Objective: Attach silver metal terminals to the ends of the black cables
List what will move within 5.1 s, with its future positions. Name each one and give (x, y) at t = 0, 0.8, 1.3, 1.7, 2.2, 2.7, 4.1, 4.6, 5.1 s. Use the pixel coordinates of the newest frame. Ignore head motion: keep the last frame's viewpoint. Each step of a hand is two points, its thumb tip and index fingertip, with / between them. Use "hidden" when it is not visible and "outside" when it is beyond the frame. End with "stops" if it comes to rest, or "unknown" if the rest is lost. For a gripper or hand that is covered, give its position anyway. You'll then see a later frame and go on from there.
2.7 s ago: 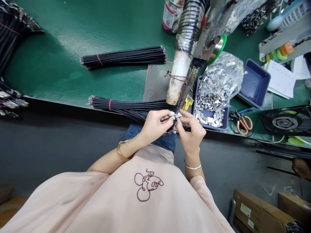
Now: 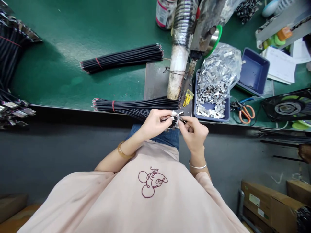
silver metal terminal: (180, 115) (180, 112) (179, 110) (179, 110) (180, 125) hidden hidden hidden hidden
left hand: (173, 120)/(175, 124) (178, 114)/(175, 118) (176, 112)/(174, 116) (176, 113)/(174, 118) (175, 125)/(177, 127) (161, 104)/(162, 104) (176, 116)/(175, 118) stops
right hand: (181, 120)/(181, 119) (185, 118)/(186, 117) (182, 115)/(181, 117) (181, 117)/(181, 120) (226, 122)/(225, 121) (203, 104)/(202, 106) (179, 116)/(178, 116) (180, 118)/(178, 120) (180, 119)/(179, 120)

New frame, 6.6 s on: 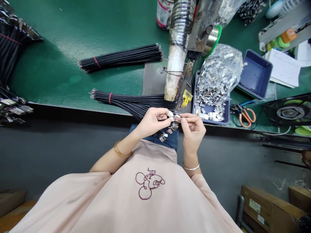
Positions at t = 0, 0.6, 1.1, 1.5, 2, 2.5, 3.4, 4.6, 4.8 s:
left hand: (173, 120)/(170, 123) (173, 120)/(169, 123) (173, 117)/(171, 122) (174, 115)/(171, 119) (173, 113)/(170, 117) (173, 114)/(172, 117) (175, 118)/(170, 124) (171, 119)/(169, 125) (172, 117)/(170, 123)
right hand: (183, 118)/(184, 121) (177, 124)/(177, 123) (176, 123)/(175, 125) (179, 118)/(177, 120) (178, 117)/(177, 118) (178, 116)/(178, 118) (177, 121)/(176, 122) (198, 120)/(200, 115) (182, 118)/(183, 119)

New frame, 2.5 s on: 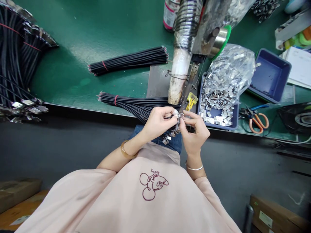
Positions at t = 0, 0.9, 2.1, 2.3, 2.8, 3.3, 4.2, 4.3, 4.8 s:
left hand: (176, 117)/(175, 120) (178, 122)/(173, 128) (174, 122)/(171, 129) (175, 121)/(173, 126) (175, 116)/(175, 121) (175, 116)/(175, 119) (172, 119)/(172, 120) (172, 119)/(170, 122) (171, 115)/(171, 119)
right hand: (181, 120)/(181, 121) (180, 125)/(180, 126) (203, 125)/(205, 120) (185, 122)/(187, 123) (183, 120)/(182, 121) (181, 120)/(181, 123) (212, 114)/(214, 118) (209, 114)/(211, 117) (212, 113)/(210, 114)

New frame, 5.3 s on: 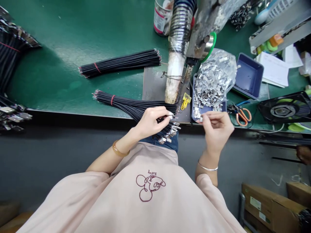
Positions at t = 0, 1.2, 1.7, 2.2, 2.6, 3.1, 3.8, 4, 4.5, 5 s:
silver metal terminal: (200, 119) (174, 119) (176, 117) (179, 115) (176, 116) (177, 115) (178, 112) (177, 113) (177, 115) (177, 121)
right hand: (203, 115)/(206, 120) (177, 121)/(175, 121) (178, 120)/(176, 120) (185, 122)/(184, 123) (178, 125)/(179, 126) (180, 119)/(179, 120) (179, 118)/(179, 121) (180, 118)/(179, 121) (179, 120)/(179, 123) (180, 119)/(181, 120)

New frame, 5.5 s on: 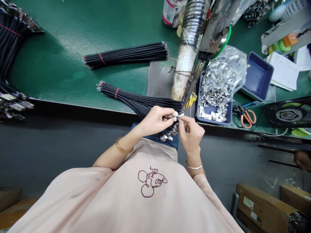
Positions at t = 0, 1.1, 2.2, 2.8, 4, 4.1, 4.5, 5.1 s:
silver metal terminal: (181, 116) (183, 110) (184, 110) (183, 116) hidden hidden hidden hidden
silver metal terminal: hidden hidden hidden hidden (207, 111) (207, 116) (180, 114) (180, 113)
left hand: (174, 120)/(176, 122) (178, 113)/(179, 115) (178, 112)/(179, 114) (178, 117)/(179, 119) (174, 113)/(174, 117) (175, 113)/(174, 118) (176, 116)/(176, 117) (175, 116)/(176, 118)
right hand: (179, 120)/(179, 119) (184, 116)/(184, 118) (185, 114)/(183, 115) (198, 117)/(197, 118) (211, 109)/(211, 112) (211, 111)/(211, 116) (182, 117)/(180, 118) (181, 118)/(179, 119)

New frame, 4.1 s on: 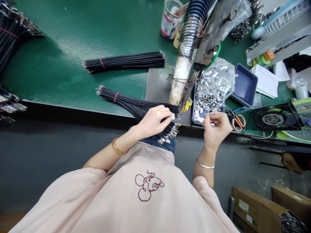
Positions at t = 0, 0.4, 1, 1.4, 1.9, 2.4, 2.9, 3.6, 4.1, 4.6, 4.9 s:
silver metal terminal: (202, 120) (177, 118) (177, 117) (180, 116) stops
right hand: (205, 115)/(206, 119) (179, 120)/(177, 121) (178, 121)/(177, 122) (182, 122)/(180, 120) (183, 124)/(183, 125) (180, 123)/(180, 124) (181, 121)/(180, 121) (181, 119)/(180, 121) (181, 119)/(181, 121) (181, 120)/(181, 123) (206, 126)/(209, 124)

